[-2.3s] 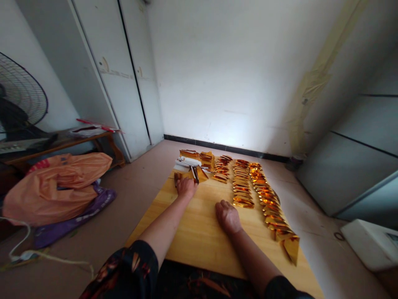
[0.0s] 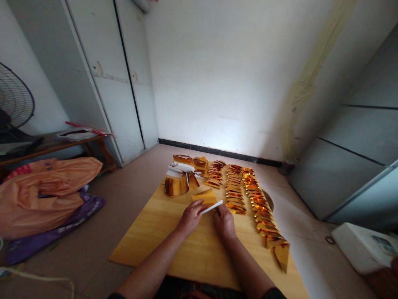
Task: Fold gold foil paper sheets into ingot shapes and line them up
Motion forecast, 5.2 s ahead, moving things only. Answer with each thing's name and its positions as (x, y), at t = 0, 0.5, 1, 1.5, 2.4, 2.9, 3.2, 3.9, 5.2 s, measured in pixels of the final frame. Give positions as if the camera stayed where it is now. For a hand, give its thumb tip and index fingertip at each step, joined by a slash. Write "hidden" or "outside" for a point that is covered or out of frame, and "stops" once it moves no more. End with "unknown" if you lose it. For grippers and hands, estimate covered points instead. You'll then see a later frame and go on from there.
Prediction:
gold foil paper sheet with white back: (207, 202) (205, 210) (215, 211) (212, 214) (205, 212) (202, 214) stops
left hand: (200, 212)/(208, 206) (198, 213)/(204, 211) (207, 209)/(219, 200) (200, 227)/(215, 217) (199, 215)/(204, 208) (193, 217)/(198, 198) (194, 217)/(197, 199) (193, 210)/(197, 199) (196, 219)/(200, 211)
right hand: (217, 211)/(214, 211) (215, 221)/(215, 221) (203, 216)/(201, 221) (214, 219)/(203, 229) (212, 214)/(209, 214) (208, 209)/(211, 203) (211, 209)/(209, 203) (208, 211)/(206, 199) (202, 219)/(206, 216)

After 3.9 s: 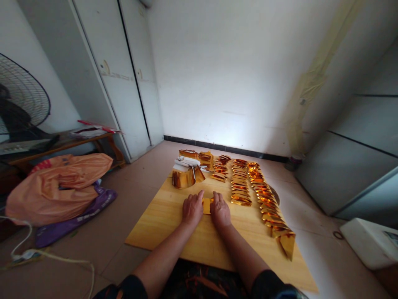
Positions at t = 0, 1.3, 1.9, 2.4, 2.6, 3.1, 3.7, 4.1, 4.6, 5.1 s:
left hand: (200, 202)/(203, 192) (202, 210)/(206, 203) (201, 211)/(206, 203) (198, 210)/(207, 203) (197, 210)/(207, 204) (204, 213)/(206, 204) (202, 202)/(202, 203) (202, 197)/(201, 201) stops
right hand: (214, 203)/(212, 192) (208, 210)/(212, 208) (214, 212)/(213, 209) (218, 212)/(213, 213) (218, 214)/(212, 211) (215, 213)/(212, 209) (217, 203)/(216, 207) (215, 199)/(215, 201) (216, 201)/(215, 196) (216, 201)/(215, 197)

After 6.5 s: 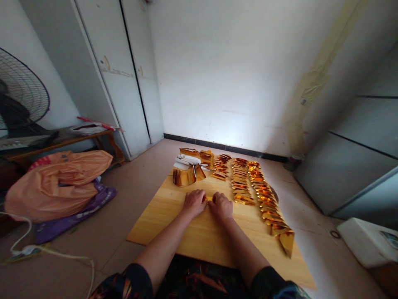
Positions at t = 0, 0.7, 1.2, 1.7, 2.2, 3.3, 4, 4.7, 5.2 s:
right hand: (212, 201)/(214, 201) (219, 201)/(215, 202) (218, 201)/(215, 201) (218, 201)/(215, 200) (221, 205)/(217, 203) (221, 205)/(218, 202) (220, 205)/(217, 199) (218, 206)/(215, 205) (214, 207)/(214, 207)

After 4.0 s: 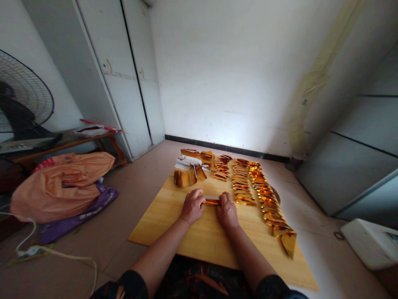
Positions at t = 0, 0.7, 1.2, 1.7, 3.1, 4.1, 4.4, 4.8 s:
right hand: (222, 206)/(218, 200) (219, 206)/(216, 206) (216, 208)/(215, 208) (215, 206)/(213, 207) (216, 205)/(215, 204) (218, 198)/(219, 201) stops

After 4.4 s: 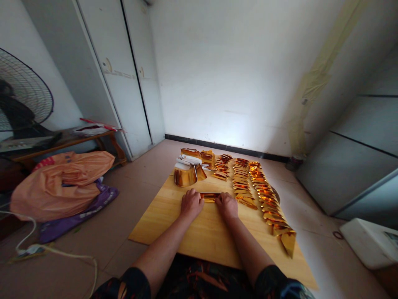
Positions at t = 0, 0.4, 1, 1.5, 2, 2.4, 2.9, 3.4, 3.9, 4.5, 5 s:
left hand: (202, 199)/(200, 200) (202, 198)/(200, 198) (203, 198)/(204, 200) (204, 201)/(202, 201) (202, 200)/(202, 199) (197, 200)/(202, 200) (203, 201)/(203, 199) (200, 202)/(204, 193) (203, 203)/(209, 194) (206, 205)/(213, 199) (205, 204)/(211, 193)
right hand: (217, 197)/(219, 200) (217, 198)/(219, 200) (216, 199)/(212, 198) (209, 201)/(214, 198) (218, 202)/(215, 200) (221, 200)/(216, 200) (219, 199)/(219, 189) (218, 199)/(218, 200) (215, 202)/(216, 205) (218, 205)/(214, 196) (215, 205)/(212, 197)

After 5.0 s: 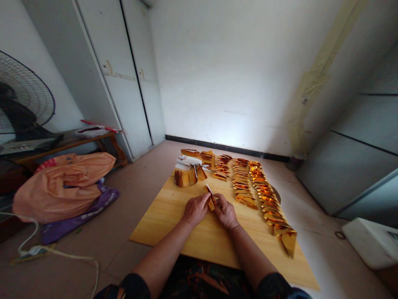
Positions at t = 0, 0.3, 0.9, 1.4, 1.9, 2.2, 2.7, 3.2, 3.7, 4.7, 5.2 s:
left hand: (206, 204)/(212, 194) (204, 205)/(211, 197) (204, 199)/(201, 189) (202, 203)/(203, 187) (193, 206)/(202, 194) (196, 213)/(205, 205) (205, 214)/(208, 204) (208, 217)/(210, 208) (208, 217)/(209, 207) (207, 214)/(209, 211) (205, 215)/(208, 208)
right hand: (215, 206)/(212, 197) (216, 205)/(213, 197) (219, 206)/(213, 196) (219, 204)/(215, 202) (218, 211)/(213, 208) (219, 210)/(214, 206) (211, 211)/(211, 207) (216, 199)/(215, 188) (213, 201)/(207, 196) (209, 205)/(207, 201) (215, 206)/(215, 206)

